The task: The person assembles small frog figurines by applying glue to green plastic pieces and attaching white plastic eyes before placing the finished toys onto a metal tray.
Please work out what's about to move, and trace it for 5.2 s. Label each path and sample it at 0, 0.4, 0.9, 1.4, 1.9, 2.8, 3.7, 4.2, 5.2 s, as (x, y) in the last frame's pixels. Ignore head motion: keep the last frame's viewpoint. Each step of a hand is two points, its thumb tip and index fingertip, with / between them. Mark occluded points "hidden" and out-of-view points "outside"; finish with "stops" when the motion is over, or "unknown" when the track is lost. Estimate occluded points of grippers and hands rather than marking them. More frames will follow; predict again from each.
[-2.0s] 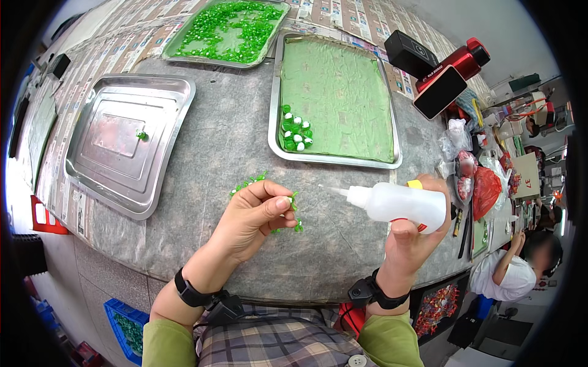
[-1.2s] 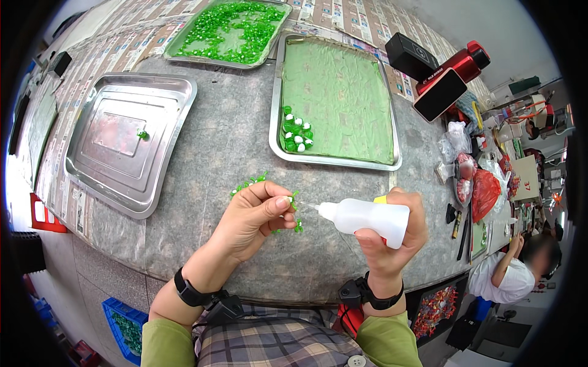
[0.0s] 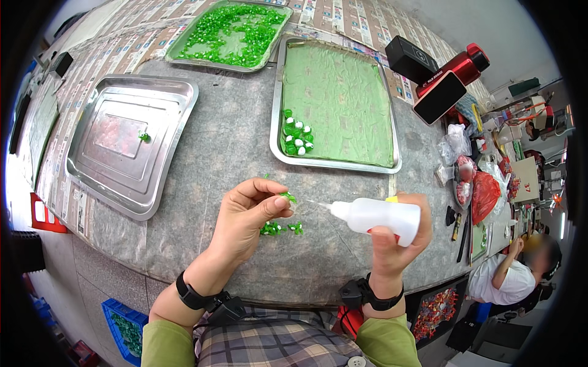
white plastic glue bottle: (380, 218) (421, 183) (419, 192) stops
green frog body: (287, 196) (284, 194) (286, 194) (280, 188) (303, 211) (300, 207) (299, 206) (143, 150) (129, 164)
green frog head with white eyes: (288, 113) (288, 113) (288, 113) (293, 99) (311, 214) (310, 206) (306, 206) (144, 145) (130, 159)
green frog body: (296, 228) (296, 228) (296, 228) (296, 228) (296, 228) (296, 228) (296, 228) (299, 222) (308, 213)
right hand: (368, 229)/(397, 205) (417, 188)/(427, 173) (428, 175)/(443, 163) (293, 110)/(296, 96) (321, 210)/(318, 197) (318, 213)/(317, 198) (315, 209)/(308, 199) (302, 230)/(304, 217) (317, 208)/(316, 203)

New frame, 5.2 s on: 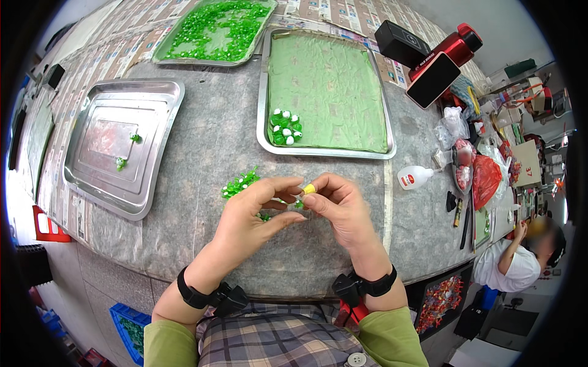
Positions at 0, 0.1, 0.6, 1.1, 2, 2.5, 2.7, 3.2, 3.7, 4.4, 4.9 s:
white plastic glue bottle: (413, 177) (413, 177) (413, 177) (397, 176) (365, 208) (371, 203) (375, 204) (363, 207) (419, 161) (415, 174) (415, 174)
green frog body: (299, 204) (296, 201) (281, 187) (286, 194) (284, 192) (283, 191) (284, 192) (277, 189) (273, 185) (269, 181) (267, 184)
left hand: (298, 209)/(298, 190) (301, 209)/(301, 192) (269, 185)/(277, 178) (276, 193)/(282, 188) unknown
right hand: (308, 198)/(307, 193) (308, 198)/(306, 194) (439, 177)/(450, 169) (384, 190)/(394, 165) (346, 225)/(378, 191) (358, 217)/(386, 189) (360, 219)/(388, 191) (351, 219)/(377, 194) (417, 166)/(424, 155) (340, 148)/(341, 137) (311, 165)/(311, 152)

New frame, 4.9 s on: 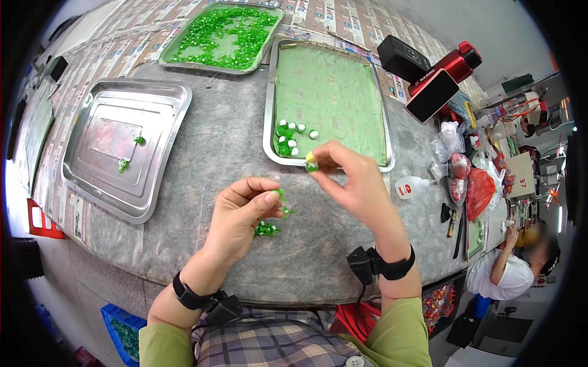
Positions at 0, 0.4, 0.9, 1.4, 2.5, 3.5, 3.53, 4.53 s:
green frog body: (280, 195) (305, 211) (299, 205) (300, 212) (133, 144) (116, 148) stops
green frog head with white eyes: (311, 165) (310, 207) (315, 201) (307, 208) (134, 139) (116, 143) stops
green frog body: (287, 211) hidden hidden hidden (288, 211) (293, 202) stops
left hand: (271, 194)/(276, 186) (292, 211)/(296, 203) (285, 204)/(287, 198) (291, 211)/(291, 205) (132, 147)/(142, 138) (285, 201)/(286, 193) (285, 201)/(286, 193) (280, 199)/(281, 196)
right hand: (318, 176)/(318, 164) (314, 216)/(314, 194) (314, 210)/(312, 198) (311, 215)/(309, 203) (294, 212)/(301, 204) (405, 189)/(415, 176) (409, 186)/(418, 173) unknown

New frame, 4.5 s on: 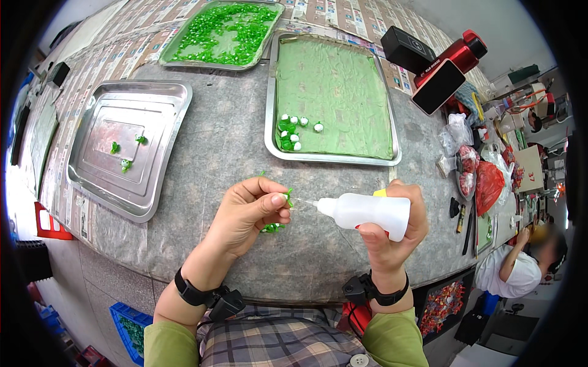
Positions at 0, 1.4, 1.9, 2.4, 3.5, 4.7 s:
white plastic glue bottle: hidden (403, 197) (420, 176) (423, 181) stops
green frog body: (288, 197) (285, 191) (276, 189) (280, 188) (291, 204) (292, 204)
green frog head with white eyes: (318, 127) (318, 127) (318, 127) (318, 127) (304, 204) (300, 202)
left hand: (280, 195)/(281, 192) (279, 191)/(279, 182) (273, 189)/(274, 182) (272, 188)/(274, 182) (287, 202)/(287, 196) (290, 207)/(287, 203)

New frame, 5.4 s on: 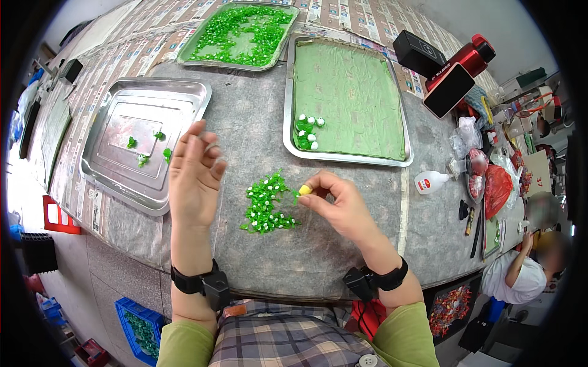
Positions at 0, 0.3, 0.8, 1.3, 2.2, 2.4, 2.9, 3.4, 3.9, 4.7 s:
white plastic glue bottle: (430, 182) (430, 182) (427, 182) (397, 178) (381, 208) (391, 204) (392, 207) (395, 202) (431, 179) (432, 184)
green frog body: (297, 195) (321, 211) (297, 186) (306, 191) (306, 192) (306, 189) (303, 189) (303, 188) (292, 184) (297, 185)
left hand: (201, 150)/(207, 133) (310, 213)/(319, 202) (292, 184)/(299, 174) (296, 190)/(299, 185) (295, 190)/(299, 189) (295, 189)/(300, 190) (297, 190)/(297, 185) (297, 190)/(296, 181) (288, 183)/(287, 179) (290, 186)/(291, 181)
right hand: (303, 200)/(306, 195) (328, 205)/(325, 202) (424, 184)/(437, 175) (388, 192)/(399, 167) (361, 224)/(393, 193) (371, 220)/(400, 192) (379, 222)/(403, 195) (388, 211)/(407, 189) (429, 179)/(437, 168) (334, 128)/(335, 121)

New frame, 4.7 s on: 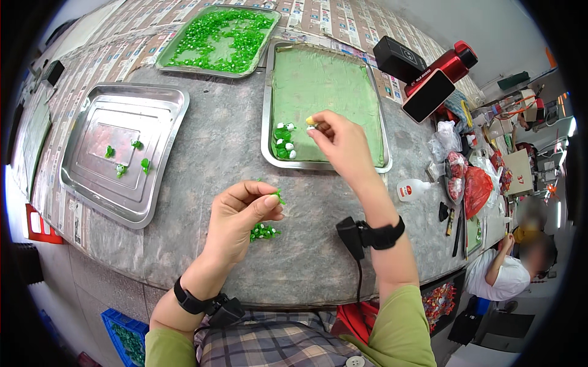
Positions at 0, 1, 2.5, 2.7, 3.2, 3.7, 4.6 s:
white plastic glue bottle: (413, 189) (413, 189) (413, 189) (413, 189) (412, 189) (406, 193) (365, 221)
green frog body: (278, 196) (299, 212) (138, 150) stops
green frog head with white eyes: (311, 127) (306, 212) (138, 146) stops
green frog body: hidden hidden (291, 215) (299, 214) (282, 201) (286, 206) (288, 206)
left hand: (271, 197)/(272, 191) (288, 212)/(289, 205) (275, 204)/(277, 195) (293, 219)/(294, 211) (276, 201)/(280, 194) (277, 204)/(282, 198) (277, 204)/(280, 203)
right hand: (314, 136)/(315, 129) (312, 220)/(308, 203) (300, 221)/(306, 213) (317, 215)/(324, 209) (406, 191)/(417, 182) (407, 210)/(412, 181) (345, 238)/(378, 206)

